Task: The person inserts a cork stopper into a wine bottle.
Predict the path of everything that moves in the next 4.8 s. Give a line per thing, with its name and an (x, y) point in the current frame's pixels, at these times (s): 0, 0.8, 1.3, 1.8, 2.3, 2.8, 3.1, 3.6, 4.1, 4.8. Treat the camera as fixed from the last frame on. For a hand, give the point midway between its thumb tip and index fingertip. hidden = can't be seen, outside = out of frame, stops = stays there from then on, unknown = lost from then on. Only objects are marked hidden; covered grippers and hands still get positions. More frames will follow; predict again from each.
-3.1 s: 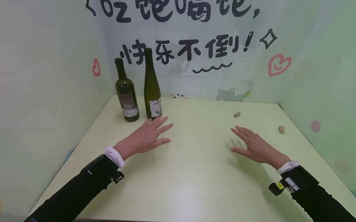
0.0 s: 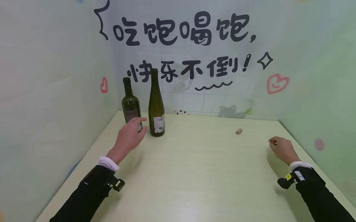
tall tapered green wine bottle with white label: (156, 109) (156, 109) (156, 109) (160, 109) (163, 110) (172, 115) (181, 119) (197, 129) (211, 139) (223, 156)
cork stopper: (275, 143) (249, 133) (239, 132) (240, 143) (244, 146) (247, 146) (253, 147) (267, 149) stops
left hand: (146, 123) (148, 98) (151, 90) (159, 89) (160, 91) (172, 96) (180, 100) (196, 110) (210, 119) (225, 135)
right hand: (264, 142) (241, 133) (233, 134) (231, 140) (233, 143) (236, 143) (241, 143) (251, 143) (252, 141) (252, 140)

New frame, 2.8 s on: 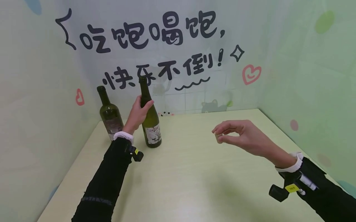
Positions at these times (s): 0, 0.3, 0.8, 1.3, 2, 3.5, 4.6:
tall tapered green wine bottle with white label: (150, 117) (158, 120) (172, 128) (187, 135) (200, 149) (201, 155) (206, 149)
cork stopper: (218, 138) (223, 137) (231, 135) (233, 134) (233, 133) (208, 96) (210, 98)
left hand: (149, 99) (158, 102) (174, 109) (188, 116) (204, 130) (205, 135) (210, 130)
right hand: (213, 137) (218, 136) (227, 134) (228, 132) (227, 131) (206, 96) (208, 101)

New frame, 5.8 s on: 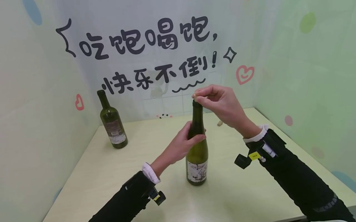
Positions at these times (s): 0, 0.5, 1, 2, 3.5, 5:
tall tapered green wine bottle with white label: (197, 149) (197, 149) (196, 149) (197, 150) (217, 140) (236, 129)
cork stopper: (195, 97) (195, 97) (195, 98) (198, 98) (223, 92) (247, 83)
left hand: (201, 129) (200, 129) (199, 130) (168, 130) (128, 152) (116, 155)
right hand: (194, 99) (194, 99) (195, 100) (187, 120) (209, 127) (230, 116)

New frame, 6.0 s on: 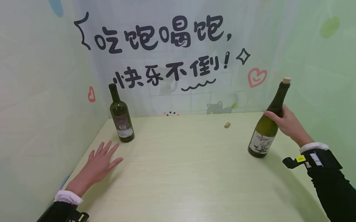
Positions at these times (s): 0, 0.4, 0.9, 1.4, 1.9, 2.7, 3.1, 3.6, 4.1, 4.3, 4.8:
tall tapered green wine bottle with white label: (268, 123) (273, 122) (277, 119) (279, 118) stops
cork stopper: (286, 80) (292, 78) (298, 77) stops
right hand: (264, 110) (269, 109) (274, 107) (276, 106) (281, 101) (255, 107) (231, 115) (222, 120) (220, 120) (220, 122) (221, 125)

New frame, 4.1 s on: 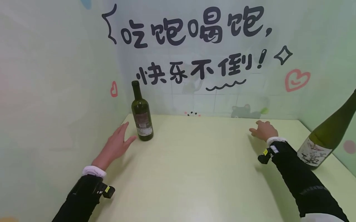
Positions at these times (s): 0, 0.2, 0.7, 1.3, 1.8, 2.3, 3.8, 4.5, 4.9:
dark green wine bottle with dark label: (142, 115) (142, 115) (142, 115) (143, 116) (145, 118) (147, 122) (184, 144) (203, 156) (212, 162)
left hand: (131, 128) (129, 120) (134, 107) (139, 105) (140, 106) (143, 109) (181, 129) (201, 143) (211, 149)
right hand: (248, 126) (248, 128) (248, 132) (242, 129) (243, 123) (244, 119) (246, 124) (246, 120) (246, 120)

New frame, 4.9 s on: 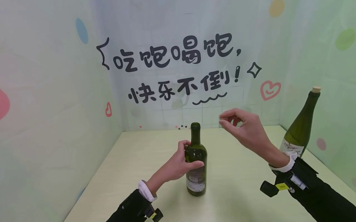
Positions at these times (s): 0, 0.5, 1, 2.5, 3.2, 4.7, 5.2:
dark green wine bottle with dark label: (196, 163) (205, 169) (209, 172) (212, 170) stops
cork stopper: (221, 122) (219, 119) (211, 121) (212, 125) stops
left hand: (193, 151) (202, 156) (207, 159) (211, 157) stops
right hand: (216, 121) (214, 118) (206, 119) (207, 124) (207, 127) stops

